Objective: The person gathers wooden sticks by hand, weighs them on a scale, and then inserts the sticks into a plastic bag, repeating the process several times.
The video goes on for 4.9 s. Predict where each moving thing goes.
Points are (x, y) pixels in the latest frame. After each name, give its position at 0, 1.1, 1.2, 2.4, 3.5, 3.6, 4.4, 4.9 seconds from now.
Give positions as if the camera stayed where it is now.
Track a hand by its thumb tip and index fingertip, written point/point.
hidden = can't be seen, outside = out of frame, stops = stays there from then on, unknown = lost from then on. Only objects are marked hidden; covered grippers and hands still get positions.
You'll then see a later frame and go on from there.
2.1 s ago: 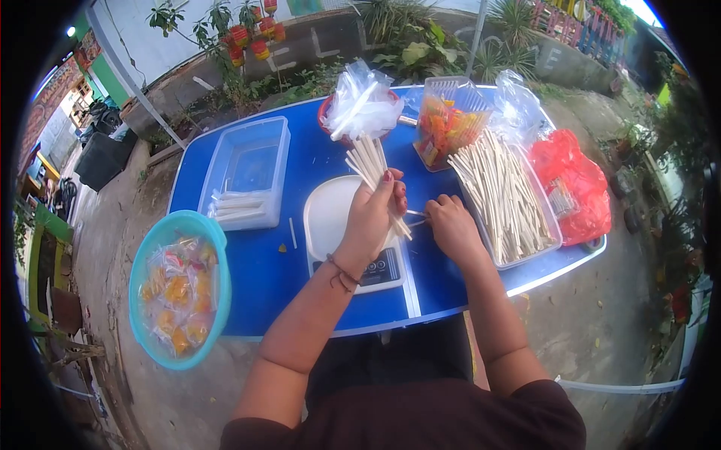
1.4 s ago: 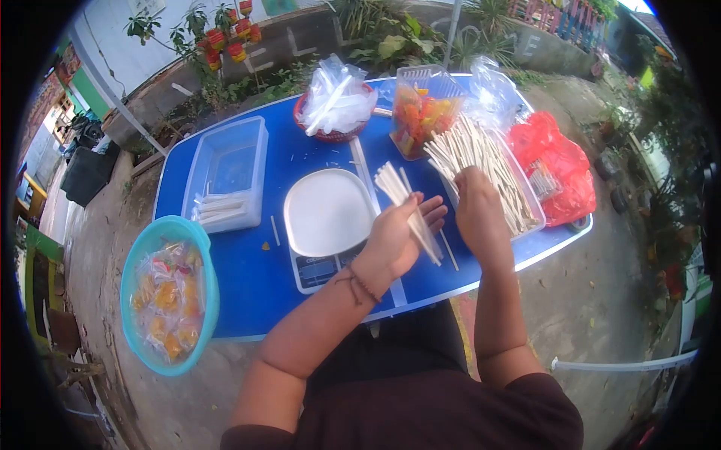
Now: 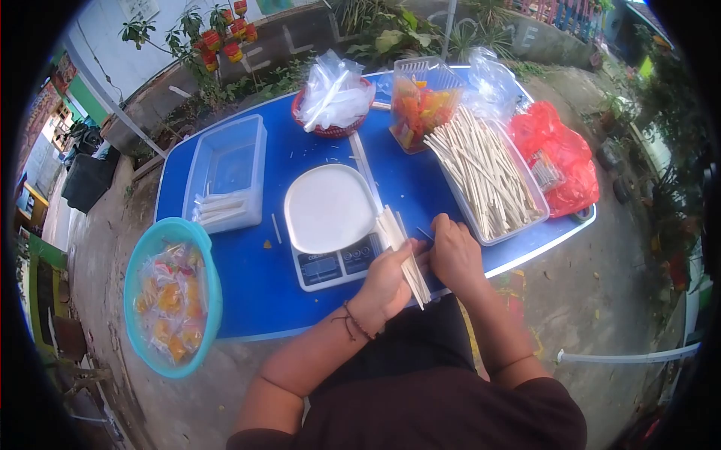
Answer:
bundle of wooden sticks: (402, 254) (294, 192) (292, 194) (302, 193) (301, 198) stops
left hand: (408, 241)/(419, 241) (297, 185)/(315, 182) (291, 184)/(305, 183) (310, 197)/(317, 180) (309, 197)/(314, 177) (311, 197)/(315, 179) (316, 198)/(316, 182) (317, 199)/(319, 183)
right hand: (439, 240)/(439, 229) (317, 212)/(310, 197) (319, 215)/(313, 198) (324, 211)/(323, 203) (321, 215)/(328, 207) (324, 211)/(330, 205) (332, 207)/(332, 202) (332, 205)/(334, 200)

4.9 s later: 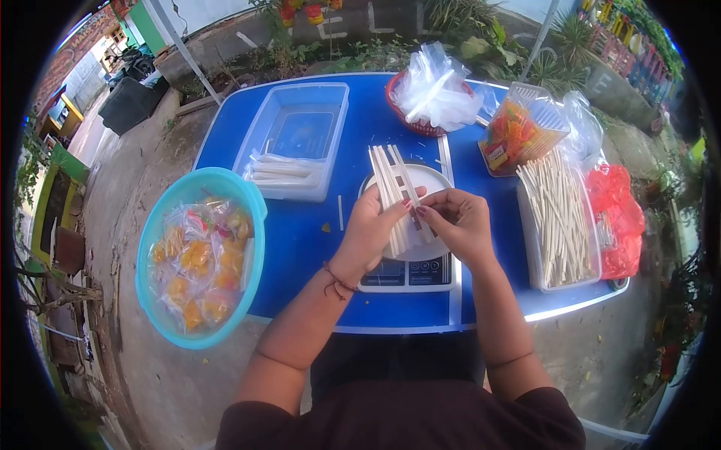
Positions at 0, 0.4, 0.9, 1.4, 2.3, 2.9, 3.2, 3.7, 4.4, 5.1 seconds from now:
bundle of wooden sticks: (391, 197) (379, 193) (382, 195) (395, 195) (395, 191) (392, 199) (372, 192) (367, 187) (378, 182) (389, 183)
left hand: (408, 201)/(411, 182) (394, 190)/(388, 172) (394, 191)/(392, 172) (403, 199)/(410, 180) (411, 198)/(415, 181) (408, 194)/(416, 182) (379, 179)/(384, 169) (374, 176)/(383, 165) (390, 190)/(404, 176) (401, 194)/(413, 178)
right hand: (420, 211)/(423, 205) (437, 206)/(440, 200) (438, 208)/(442, 205) (417, 217)/(427, 215) (418, 215)/(423, 216) (421, 215)/(427, 215) (429, 214)/(439, 213) (390, 274)/(414, 250) (404, 225)/(420, 221) (410, 218)/(416, 214)

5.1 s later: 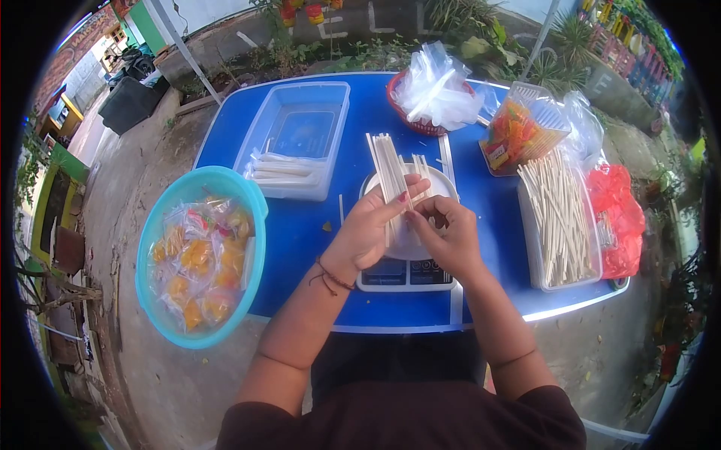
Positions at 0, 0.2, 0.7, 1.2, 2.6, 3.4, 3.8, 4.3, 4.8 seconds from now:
bundle of wooden sticks: (391, 182) (388, 186) (386, 189) (386, 188) (382, 181) (389, 180) (373, 179) (382, 178) (390, 182)
left hand: (403, 193)/(414, 177) (402, 191)/(413, 175) (399, 190)/(411, 177) (401, 191)/(412, 179) (393, 186)/(408, 174) (404, 187)/(418, 174) (383, 176)/(395, 161) (393, 180)/(408, 167) (402, 186)/(417, 174)
right hand: (412, 217)/(417, 213) (415, 214)/(417, 214) (430, 201)/(431, 203) (433, 200)/(434, 204) (417, 216)/(421, 214) (416, 215)/(421, 212) (416, 220)/(420, 217) (421, 213)/(426, 210) (410, 220)/(417, 219)

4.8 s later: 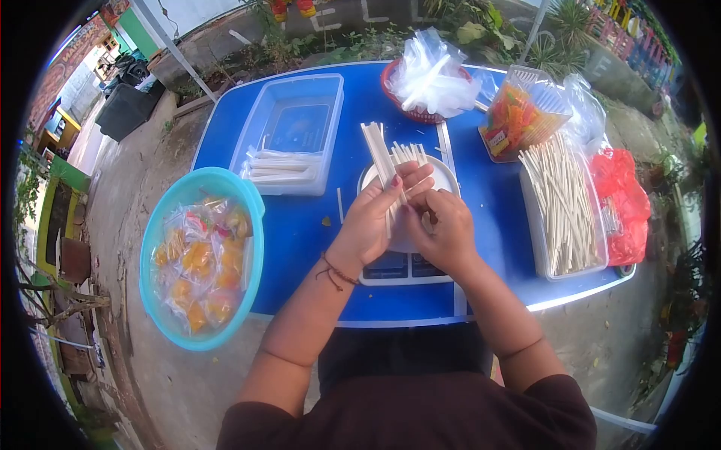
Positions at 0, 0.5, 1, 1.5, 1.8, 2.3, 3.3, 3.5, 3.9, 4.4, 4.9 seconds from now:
bundle of wooden sticks: (386, 173) (388, 171) (383, 172) (391, 169) (384, 171) (368, 174) (387, 171) (389, 172) (387, 177) (361, 177) (385, 168)
left hand: (399, 177)/(414, 164) (398, 181)/(410, 169) (398, 179)/(411, 166) (401, 179)/(415, 162) (398, 177)/(412, 160) (380, 171)/(390, 157) (396, 175)/(413, 159) (399, 176)/(415, 161) (404, 180)/(414, 165) (370, 167)/(379, 153) (391, 173)/(411, 174)
right hand: (409, 212)/(416, 210) (414, 206)/(422, 206) (412, 207)/(419, 206) (409, 210)/(418, 210) (412, 208)/(422, 207) (426, 203)/(436, 208) (410, 211)/(417, 209) (411, 209)/(417, 208) (414, 207)/(421, 205) (431, 199)/(439, 205) (403, 214)/(415, 207)

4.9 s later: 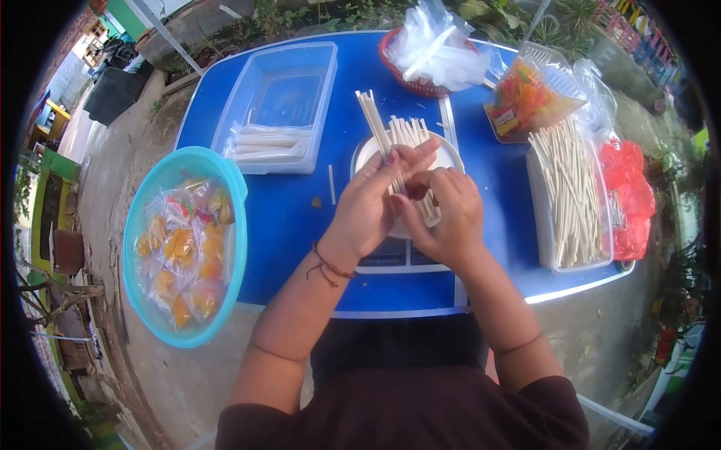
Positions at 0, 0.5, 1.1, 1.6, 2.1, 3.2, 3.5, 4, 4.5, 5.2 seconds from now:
bundle of wooden sticks: (383, 144) (407, 148) (429, 175) (429, 175) (417, 162) (421, 190) stops
narrow clear plastic bag: hidden hidden hidden hidden hidden hidden (448, 73) (360, 159) (338, 149) (347, 148)
left hand: (391, 151)/(414, 153) (424, 167)/(448, 166) (588, 214)/(583, 197) (425, 182)/(438, 173) (399, 189)/(404, 185) (418, 110)/(419, 77) (421, 68)/(441, 73) (355, 109)/(367, 109) (329, 131)/(334, 135) (307, 124)/(356, 125)
right hand: (403, 198)/(417, 189) (419, 200)/(425, 171) (603, 216)/(609, 218) (466, 193)/(469, 176) (442, 187)/(436, 164) (448, 120)/(445, 77) (479, 98)/(472, 66) (393, 253)/(382, 241) (363, 132)/(368, 123) (361, 207)/(357, 200)

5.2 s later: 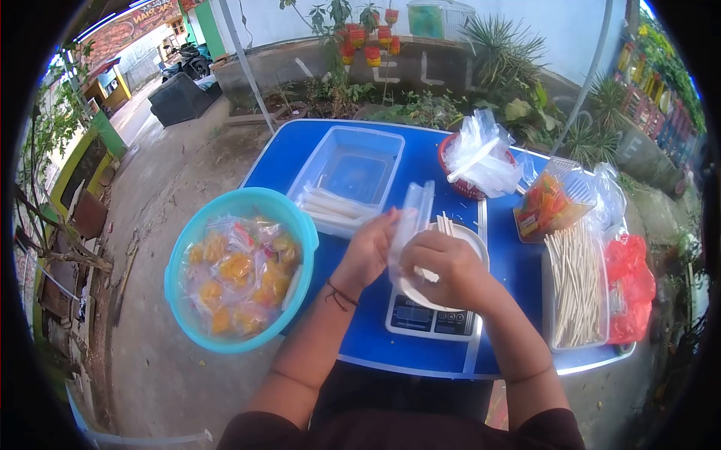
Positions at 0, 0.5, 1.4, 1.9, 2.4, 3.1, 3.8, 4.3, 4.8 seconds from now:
bundle of wooden sticks: (446, 231) (446, 231) (446, 231) (446, 231) (446, 231) (453, 258) (448, 237) (439, 237) (510, 185)
narrow clear plastic bag: (410, 231) (407, 241) (408, 250) (414, 255) (419, 268) (416, 251) (412, 238) (411, 238) (425, 246)
left hand: (382, 206)/(415, 214) (423, 239)/(420, 226) (434, 258)/(428, 246) (439, 265)/(429, 253) (440, 278)/(436, 261) (424, 243)/(427, 240) (411, 234)/(423, 229) (417, 237)/(426, 220) (431, 248)/(432, 239)
right hand: (414, 274)/(414, 269) (426, 230)/(443, 219) (436, 228)/(437, 219) (458, 242)/(450, 235) (452, 261)/(457, 249) (447, 250)/(464, 249) (442, 226)/(446, 227) (435, 228)/(440, 225) (500, 184)/(495, 182)

